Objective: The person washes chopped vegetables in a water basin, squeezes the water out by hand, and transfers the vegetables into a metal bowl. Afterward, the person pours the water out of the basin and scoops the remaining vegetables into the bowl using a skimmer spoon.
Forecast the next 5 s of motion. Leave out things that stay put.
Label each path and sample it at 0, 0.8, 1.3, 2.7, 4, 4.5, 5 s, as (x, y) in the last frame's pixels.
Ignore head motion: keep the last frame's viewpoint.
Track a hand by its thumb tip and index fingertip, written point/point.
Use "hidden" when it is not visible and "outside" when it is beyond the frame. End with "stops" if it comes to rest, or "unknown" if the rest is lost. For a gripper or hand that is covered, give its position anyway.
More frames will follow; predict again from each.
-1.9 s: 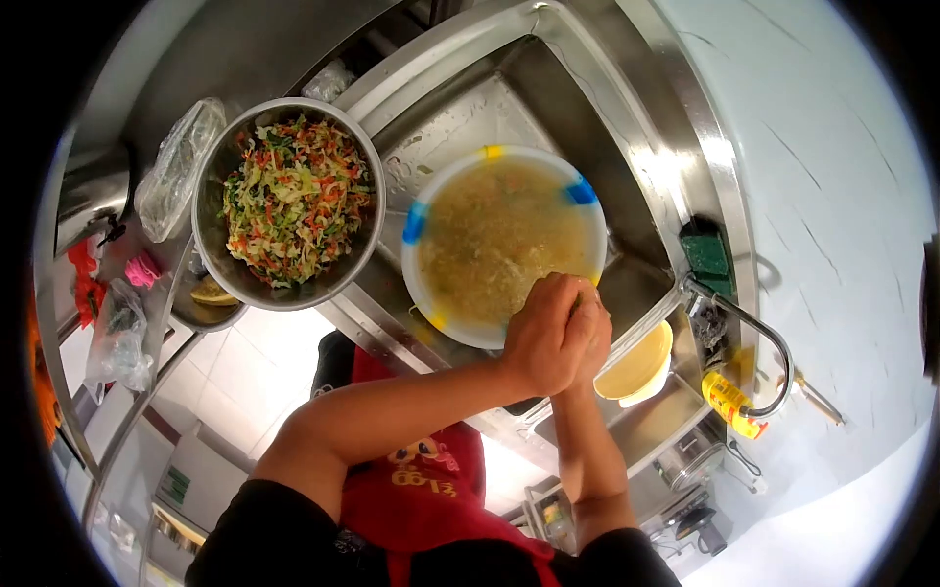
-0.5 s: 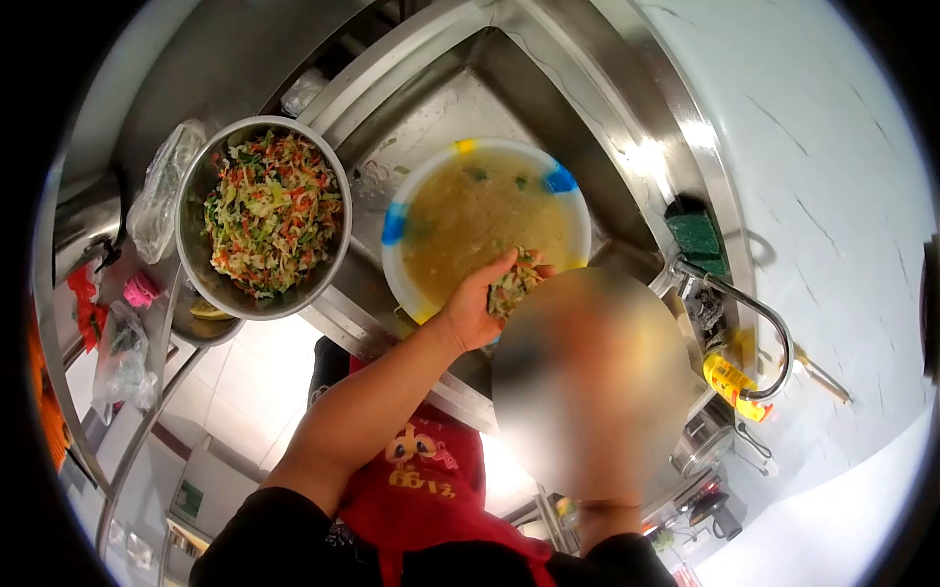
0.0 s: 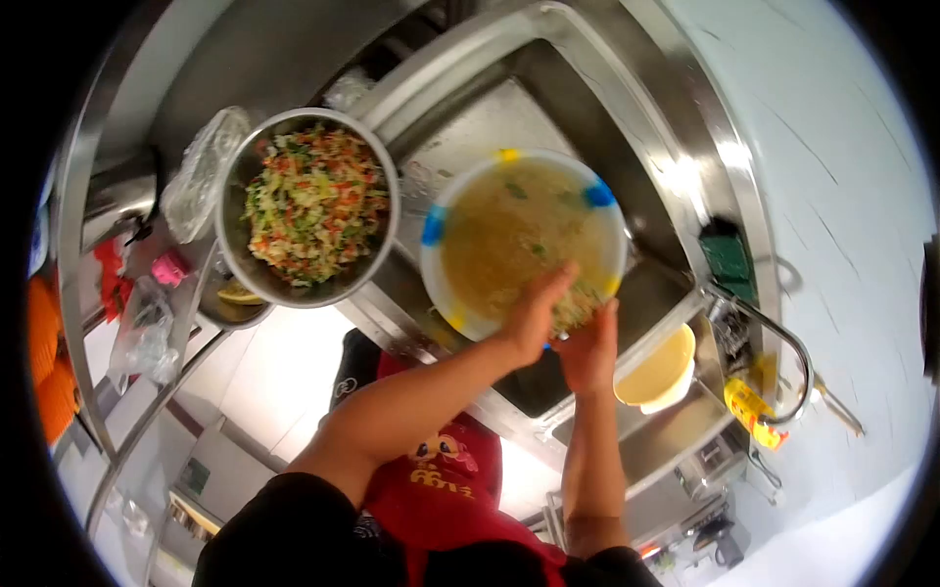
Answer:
handful of chopped vegetables: (574, 307) (583, 334) (607, 360) (581, 342) (533, 301) (452, 284) (271, 201)
left hand: (565, 270)/(580, 272) (598, 327)/(607, 303) (618, 365)/(610, 350) (590, 350)/(599, 288) (571, 327)/(573, 320) (473, 311)/(464, 253) (251, 222)/(250, 192)
right hand: (613, 304)/(579, 287) (620, 302)/(596, 293) (581, 326)/(563, 321) (557, 351)/(545, 357) (559, 303)/(543, 303) (479, 292)/(461, 255) (279, 213)/(293, 208)

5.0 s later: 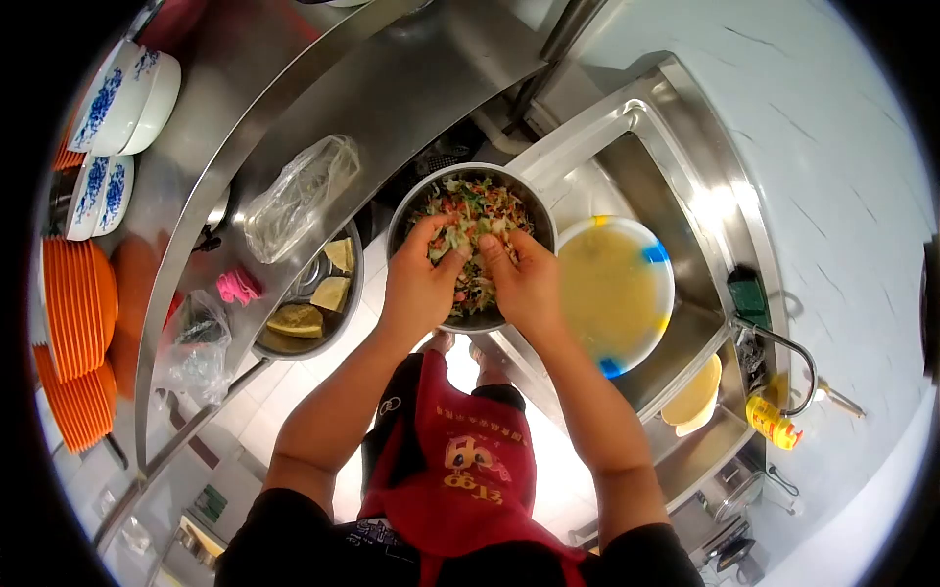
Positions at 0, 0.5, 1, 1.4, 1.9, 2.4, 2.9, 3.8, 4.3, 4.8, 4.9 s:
handful of chopped vegetables: (473, 236) (472, 244) (477, 256) (489, 267) hidden hidden hidden hidden hidden hidden hidden
left hand: (462, 251)/(457, 224) (458, 250)/(452, 224) (450, 270)/(459, 243) (461, 259)/(456, 242) (587, 303)/(585, 304) (611, 266)/(618, 247) (591, 291)/(593, 280) (575, 298)/(576, 307) (623, 294)/(629, 303) (661, 335)/(646, 314) (667, 335)/(658, 307)
right hand: (486, 248)/(489, 245) (488, 258)/(506, 228) (494, 274)/(499, 250) (518, 270)/(519, 250) (628, 284)/(612, 284) (617, 274)/(626, 253) (610, 315)/(606, 310) (584, 313)/(574, 312) (655, 331)/(645, 329) (660, 306)/(637, 300) (663, 308)/(640, 299)

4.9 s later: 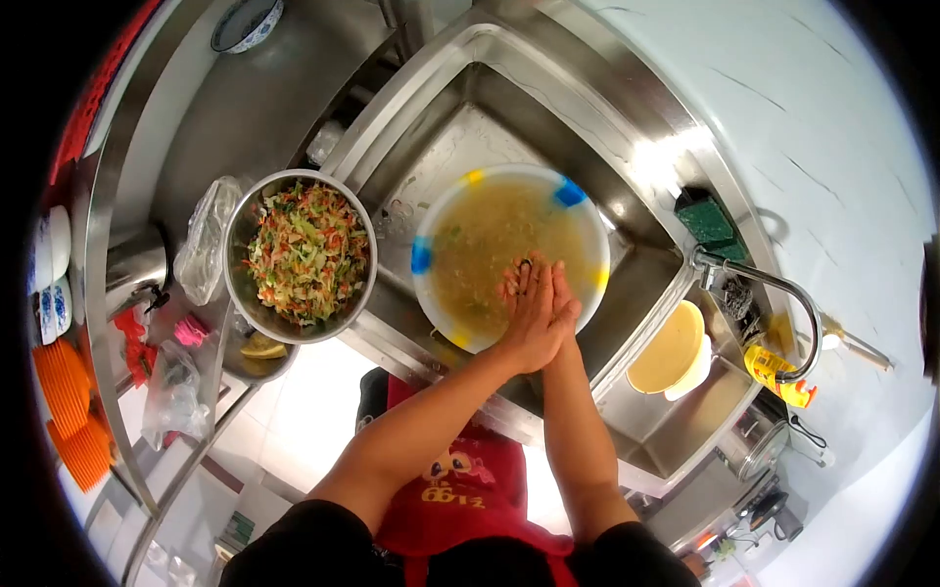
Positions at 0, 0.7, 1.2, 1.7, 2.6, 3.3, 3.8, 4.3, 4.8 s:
small clump of chopped vegetables: (526, 279) (570, 289) (588, 326) (631, 433) (550, 325) (531, 332) (528, 340) (535, 324) (545, 317)
left hand: (570, 299)/(558, 264) (590, 285)/(580, 271) (622, 358)/(598, 305) (682, 455)/(677, 409) (445, 295)/(442, 293) (441, 329)/(452, 329) (438, 334)/(440, 331) (533, 323)/(533, 316) (541, 334)/(544, 325)
right hand: (567, 264)/(533, 258) (586, 262)/(560, 274) (609, 275)/(585, 304) (617, 388)/(595, 416) (571, 268)/(567, 308) (540, 298)/(542, 321) (536, 309)/(540, 329) (542, 293)/(530, 301) (559, 273)/(537, 274)

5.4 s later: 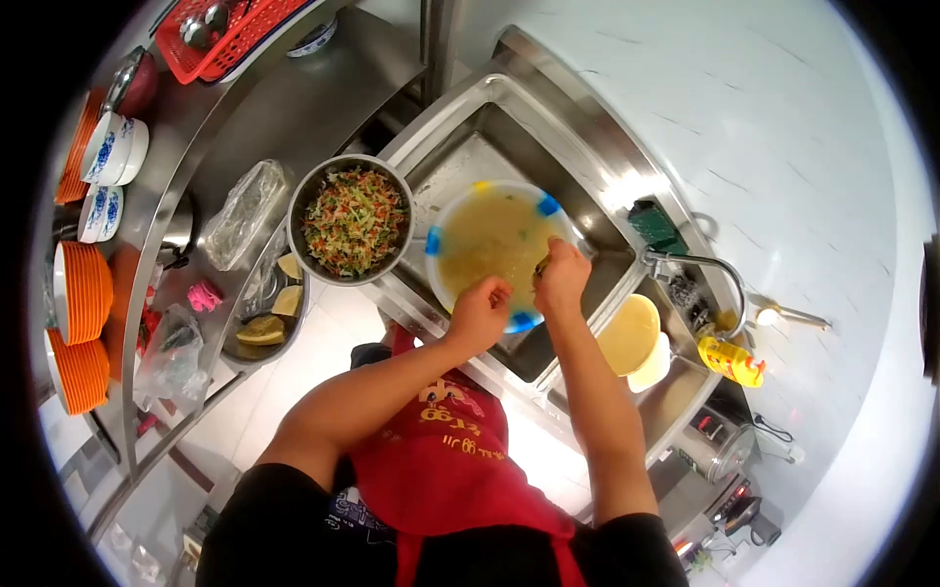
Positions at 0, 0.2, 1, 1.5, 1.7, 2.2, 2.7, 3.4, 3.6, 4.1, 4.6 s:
small clump of chopped vegetables: (545, 269) (595, 267) (498, 305) (470, 262) (419, 234) (348, 217) (338, 205) hidden hidden hidden hidden
left hand: (501, 300)/(506, 290) (501, 311)/(503, 303) (474, 308)/(472, 305) (490, 272)/(470, 229) (416, 237)/(415, 218) (337, 212)/(342, 203) (320, 221)/(327, 197) (458, 263)/(472, 250) (499, 274)/(508, 254) (488, 271)/(489, 259) (494, 279)/(500, 264)
right hand: (554, 241)/(551, 253) (607, 235)/(602, 254) (502, 273)/(496, 272) (506, 235)/(463, 231) (433, 243)/(420, 234) (357, 219)/(367, 209) (353, 198)/(357, 181) (507, 265)/(504, 264) (512, 274)/(537, 255) (509, 283)/(514, 262) (520, 297)/(519, 275)

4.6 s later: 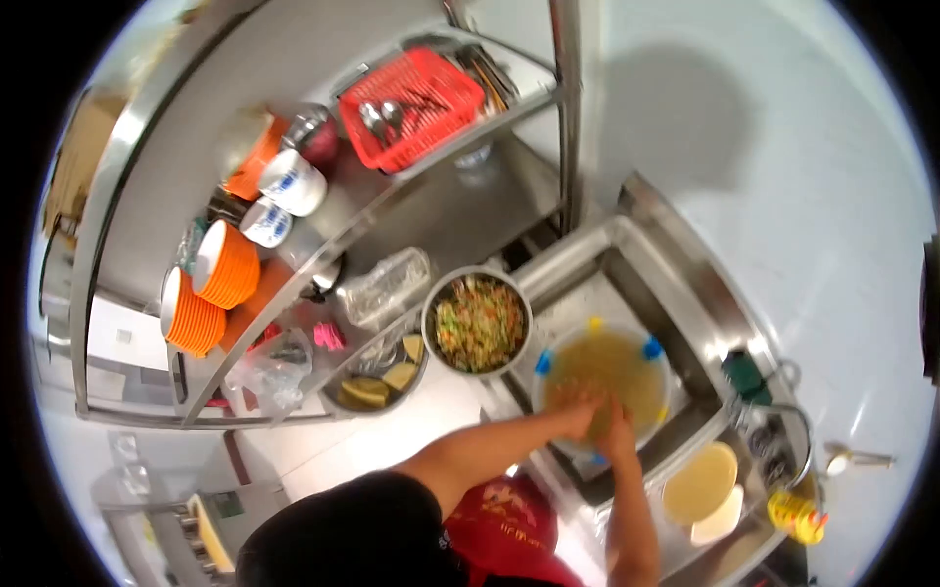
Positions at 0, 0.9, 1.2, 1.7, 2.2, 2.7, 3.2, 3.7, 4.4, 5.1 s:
white plastic basin with blue and yellow marks: (602, 389) (602, 389) (602, 389) (602, 389) (602, 389) (604, 389) (594, 385) (593, 384) (626, 409) (606, 511)
metal skimmer spoon: (411, 48) (411, 48) (411, 48) (412, 48) (408, 10) (605, 282) (615, 316) (617, 312) (653, 310) (660, 423)
left hand: (586, 404)/(594, 392) (553, 186)/(569, 175) (388, 49)/(385, 45) (374, 68)/(375, 59) (369, 33)/(368, 29) (554, 319)/(542, 313) (593, 343)/(595, 326) (590, 336)/(587, 335) (623, 344)/(622, 345) (616, 455)/(613, 453)
right hand: (605, 425)/(608, 404) (607, 433)/(621, 430) (586, 451)/(580, 454) (575, 477)/(575, 476) (579, 448)/(575, 453) (618, 459)/(628, 458) (618, 447)/(620, 452) (612, 445)/(618, 443) (639, 486)/(649, 480) (592, 574)/(605, 570)

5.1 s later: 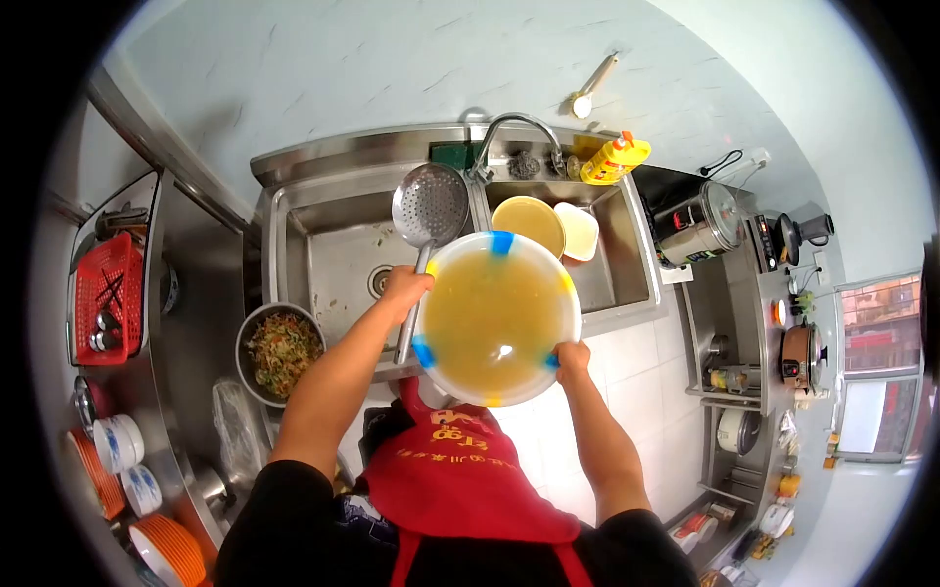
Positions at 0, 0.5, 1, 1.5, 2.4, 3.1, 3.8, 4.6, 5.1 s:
white plastic basin with blue and yellow marks: (496, 318) (499, 326) (494, 325) (495, 324) (490, 321) (481, 320) stops
metal skimmer spoon: (427, 239) (434, 265) (392, 278) (386, 306) (401, 300) (396, 302) stops
left hand: (430, 285)/(429, 287) (438, 310)/(438, 311) (409, 307)/(407, 320) (391, 328)/(390, 339) (404, 323)/(402, 331) stops
right hand: (555, 350)/(558, 338) (554, 358)/(553, 349) (539, 379)/(534, 370) (542, 380)/(542, 369) (541, 378)/(543, 363) (536, 374)/(539, 358) (534, 371)/(535, 355) (533, 368)/(536, 353) (535, 367)/(540, 347)

